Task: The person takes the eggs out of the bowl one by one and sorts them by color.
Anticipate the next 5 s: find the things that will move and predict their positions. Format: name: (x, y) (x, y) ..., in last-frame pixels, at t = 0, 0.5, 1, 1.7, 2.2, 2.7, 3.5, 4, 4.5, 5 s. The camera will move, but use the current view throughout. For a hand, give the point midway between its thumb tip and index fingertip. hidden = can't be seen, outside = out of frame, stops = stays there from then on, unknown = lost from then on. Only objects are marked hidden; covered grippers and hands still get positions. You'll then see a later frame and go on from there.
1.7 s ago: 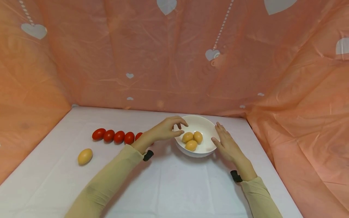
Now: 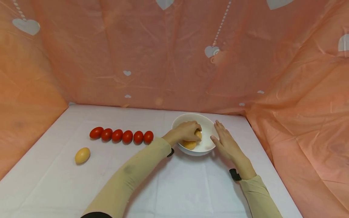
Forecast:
yellow egg: (198, 135) (199, 133) (194, 130) (170, 132) (154, 137) (140, 143) (113, 153) (101, 158) (96, 160) (94, 159)
left hand: (199, 136) (200, 134) (194, 131) (170, 134) (154, 138) (140, 145) (114, 154) (103, 159) (98, 161) (96, 160)

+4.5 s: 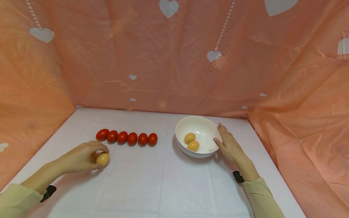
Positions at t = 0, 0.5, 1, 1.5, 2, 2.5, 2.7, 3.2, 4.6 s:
left hand: (104, 161) (102, 160) (102, 160) (104, 160) (117, 153) (140, 147) (150, 144) (171, 138) (190, 138)

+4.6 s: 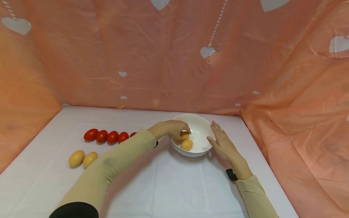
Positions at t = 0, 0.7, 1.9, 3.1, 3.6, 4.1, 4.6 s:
yellow egg: (184, 136) (184, 134) (186, 129) (154, 139) (134, 146) (118, 153) (107, 159)
left hand: (184, 137) (184, 136) (186, 129) (154, 139) (134, 147) (118, 155) (108, 160)

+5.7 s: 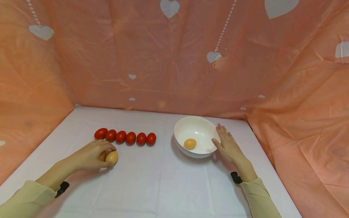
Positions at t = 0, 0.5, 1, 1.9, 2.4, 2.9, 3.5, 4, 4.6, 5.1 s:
yellow egg: (190, 144) (190, 144) (190, 144) (190, 144) (190, 144) (190, 144) (191, 144) (191, 143) (193, 140) (194, 136)
left hand: (113, 159) (116, 156) (129, 146) (165, 134) (181, 132) (190, 136) (191, 143) (191, 144) (193, 141) (195, 138)

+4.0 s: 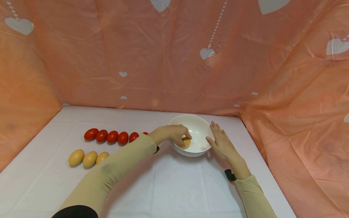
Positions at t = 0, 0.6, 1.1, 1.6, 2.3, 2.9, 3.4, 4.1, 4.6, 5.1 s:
yellow egg: (185, 142) (187, 139) (188, 135) (187, 133) (176, 138) (156, 146) (137, 152) (121, 157) (118, 159) (115, 159)
left hand: (185, 143) (187, 140) (189, 137) (187, 135) (175, 139) (157, 147) (136, 153) (122, 158) (119, 160) (116, 160)

